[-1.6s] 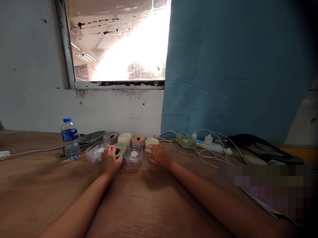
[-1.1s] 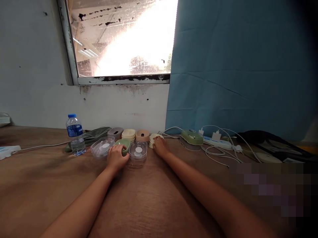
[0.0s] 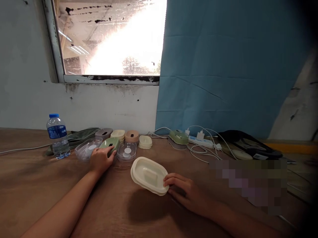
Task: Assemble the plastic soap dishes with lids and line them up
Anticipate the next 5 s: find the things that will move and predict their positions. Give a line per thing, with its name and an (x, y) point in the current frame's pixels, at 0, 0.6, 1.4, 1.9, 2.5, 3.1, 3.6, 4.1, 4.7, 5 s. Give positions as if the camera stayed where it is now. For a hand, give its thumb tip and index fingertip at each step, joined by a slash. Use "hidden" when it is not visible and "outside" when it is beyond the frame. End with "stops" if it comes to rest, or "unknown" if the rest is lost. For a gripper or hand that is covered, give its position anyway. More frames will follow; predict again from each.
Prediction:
cream soap dish base: (150, 176) (157, 189) (159, 201) (158, 201) (156, 194) (156, 193) (157, 191) stops
green slotted soap dish tray: (110, 144) (151, 161) (158, 184) (157, 184) (155, 179) (155, 180) (155, 177) (156, 178) (159, 179) (159, 179)
clear plastic lid: (127, 151) (127, 151) (127, 151) (127, 151) (127, 151) (127, 151) (127, 151) (128, 150) (134, 143) (150, 150)
left hand: (115, 151)/(114, 147) (142, 178)/(150, 170) (149, 201)/(156, 191) (146, 210)/(157, 191) (140, 193)/(153, 183) (141, 196)/(153, 186) (124, 157)/(130, 152) (125, 157)/(129, 155) (128, 150)/(120, 148) (136, 157)/(128, 154)
right hand: (170, 189)/(163, 188) (180, 184)/(175, 186) (174, 201)/(167, 179) (174, 201)/(169, 187) (174, 195)/(164, 183) (174, 195)/(164, 185) (175, 193)/(164, 185) (177, 192)/(166, 185) (182, 177)/(183, 155) (179, 181)/(176, 160)

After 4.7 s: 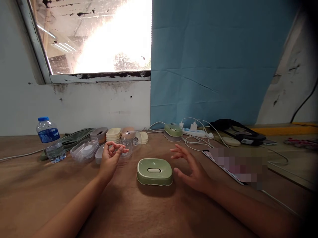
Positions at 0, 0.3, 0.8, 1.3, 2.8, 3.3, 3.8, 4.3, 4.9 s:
green slotted soap dish tray: (155, 172) (155, 172) (155, 172) (155, 173) (160, 180) (162, 153) (157, 137) stops
clear plastic lid: (130, 140) (145, 146) (159, 162) (154, 165) (159, 173) (161, 148) (157, 133) stops
gray slotted soap dish tray: (100, 154) (100, 154) (100, 154) (100, 154) (100, 154) (100, 154) (100, 154) (106, 149) (104, 149)
left hand: (123, 147)/(116, 147) (132, 153)/(124, 151) (140, 164)/(134, 160) (138, 160)/(135, 157) (140, 168)/(143, 163) (127, 158)/(130, 157) (120, 154)/(122, 153) (110, 157)/(111, 151) (112, 158)/(112, 155)
right hand: (176, 168)/(176, 146) (174, 171)/(170, 152) (172, 176)/(167, 156) (165, 178)/(160, 156) (179, 192)/(160, 169) (167, 161)/(162, 151) (157, 141)/(157, 134) (138, 147)/(138, 143) (148, 144)/(146, 141)

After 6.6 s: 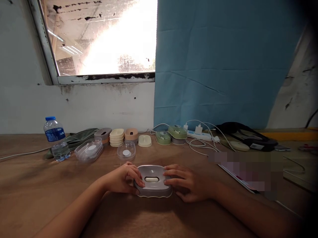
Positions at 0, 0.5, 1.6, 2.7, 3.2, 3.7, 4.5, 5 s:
gray slotted soap dish tray: (153, 180) (153, 181) (159, 180) (158, 182) (158, 182) (160, 184) (164, 168) (159, 134)
clear plastic lid: (126, 151) (127, 150) (149, 150) (160, 166) (159, 174) (160, 176) (163, 162) (160, 130)
left hand: (140, 197)/(143, 190) (123, 160)/(128, 158) (134, 156)/(133, 153) (136, 158)/(138, 152) (143, 197)/(144, 157) (146, 200)/(151, 164) (135, 167)/(138, 154) (127, 158)/(123, 150)
right hand: (178, 190)/(165, 183) (178, 189)/(166, 185) (179, 177)/(174, 172) (173, 181)/(167, 167) (174, 189)/(163, 169) (178, 199)/(165, 170) (170, 183)/(168, 159) (156, 136)/(162, 129)

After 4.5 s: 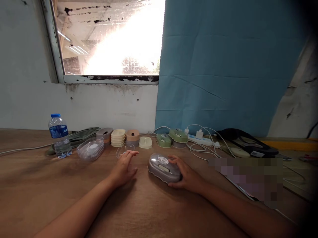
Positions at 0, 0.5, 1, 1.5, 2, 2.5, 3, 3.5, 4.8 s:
gray slotted soap dish tray: (164, 171) (161, 137) (165, 136) stops
clear plastic lid: (164, 165) (162, 133) (165, 132) stops
cream soap dish base: (146, 142) (146, 142) (144, 142) (149, 151) (152, 174) (151, 174) (151, 174) (151, 176) (155, 189)
pink slotted soap dish tray: (133, 135) (133, 135) (133, 135) (133, 135) (133, 135) (131, 136) (139, 130) (155, 162) (155, 174)
clear plastic lid: (125, 151) (126, 153) (126, 153) (120, 154) (112, 153) stops
left hand: (136, 168)/(140, 155) (129, 159)/(124, 150) (127, 163)/(130, 159) (121, 161)/(125, 158) (114, 159)/(116, 158) (115, 157)/(114, 155) (120, 156)/(121, 151) (142, 184)/(139, 157) (141, 190)/(142, 161)
right hand: (170, 186)/(169, 163) (158, 138)/(164, 132) (148, 144)/(148, 138) (154, 158)/(151, 157) (168, 173)/(160, 172) (131, 141)/(131, 137) (142, 140)/(141, 136) (171, 175)/(165, 168) (175, 190)/(165, 174)

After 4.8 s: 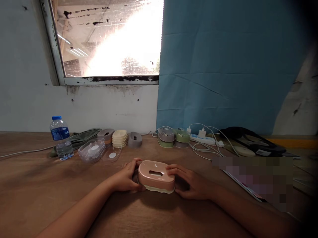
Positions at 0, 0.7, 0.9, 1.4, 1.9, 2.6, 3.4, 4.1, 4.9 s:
pink slotted soap dish tray: (157, 175) (157, 177) (156, 178) (157, 177) (157, 177) (160, 180) (160, 181) (161, 181) (160, 175)
clear plastic lid: (112, 154) (112, 154) (112, 154) (114, 152) (122, 154) (152, 166) (156, 172) (160, 173) (159, 168)
left hand: (143, 191)/(143, 161) (143, 194)/(147, 168) (143, 194)/(148, 170) (119, 159)/(120, 150) (127, 151)/(125, 151) (138, 156)/(140, 159) (140, 159)/(142, 162) (143, 169)/(145, 163) (138, 165)/(138, 160)
right hand: (178, 191)/(167, 175) (179, 193)/(168, 178) (179, 193)/(168, 179) (178, 190)/(169, 178) (179, 191)/(169, 178) (177, 188)/(168, 164) (177, 190)/(164, 170) (177, 190)/(168, 173) (176, 185)/(165, 169)

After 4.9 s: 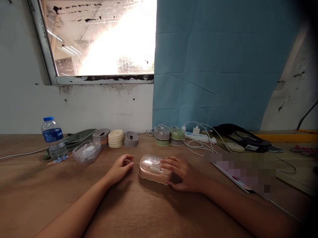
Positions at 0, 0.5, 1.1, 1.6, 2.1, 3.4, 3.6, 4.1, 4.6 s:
pink slotted soap dish tray: (156, 173) (145, 146) (148, 139) stops
clear plastic lid: (155, 166) (146, 141) (148, 135) stops
gray slotted soap dish tray: (131, 138) (131, 138) (130, 137) (131, 132) (146, 166) (155, 184) (155, 183) (164, 166) (160, 175)
cream soap dish base: (116, 134) (116, 134) (116, 134) (116, 134) (116, 134) (144, 151) (136, 153) (145, 174) (158, 190)
left hand: (134, 165)/(134, 159) (123, 157)/(122, 155) (120, 156)/(119, 154) (115, 153)/(115, 152) (102, 149)/(103, 148) (135, 165)/(136, 162) (130, 164)/(132, 161) (134, 178)/(138, 176) (144, 188)/(138, 180)
right hand: (171, 182)/(160, 167) (145, 149)/(142, 144) (130, 145)/(130, 141) (130, 140)/(130, 136) (161, 180)/(155, 177) (179, 173)/(169, 171) (170, 199)/(158, 168) (173, 184)/(170, 152) (169, 190)/(163, 166)

